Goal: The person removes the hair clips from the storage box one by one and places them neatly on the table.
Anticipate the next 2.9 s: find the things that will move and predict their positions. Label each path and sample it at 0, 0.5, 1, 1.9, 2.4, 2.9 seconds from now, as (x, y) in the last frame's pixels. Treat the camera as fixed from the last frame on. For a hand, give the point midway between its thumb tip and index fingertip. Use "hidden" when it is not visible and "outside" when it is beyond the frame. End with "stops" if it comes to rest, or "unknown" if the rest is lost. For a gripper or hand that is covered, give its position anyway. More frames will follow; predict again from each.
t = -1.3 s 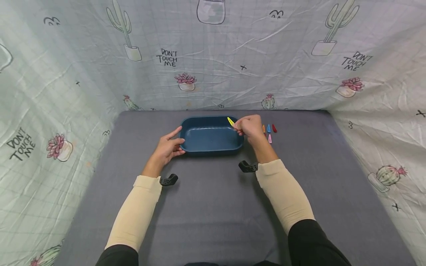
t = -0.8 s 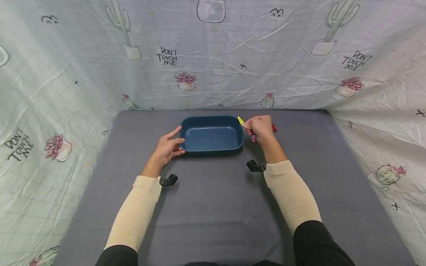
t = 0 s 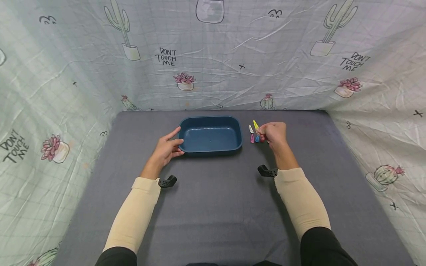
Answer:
yellow hair clip: (256, 125) (264, 127) (272, 131) (275, 136) stops
right hand: (258, 130) (266, 132) (273, 135) (276, 140) stops

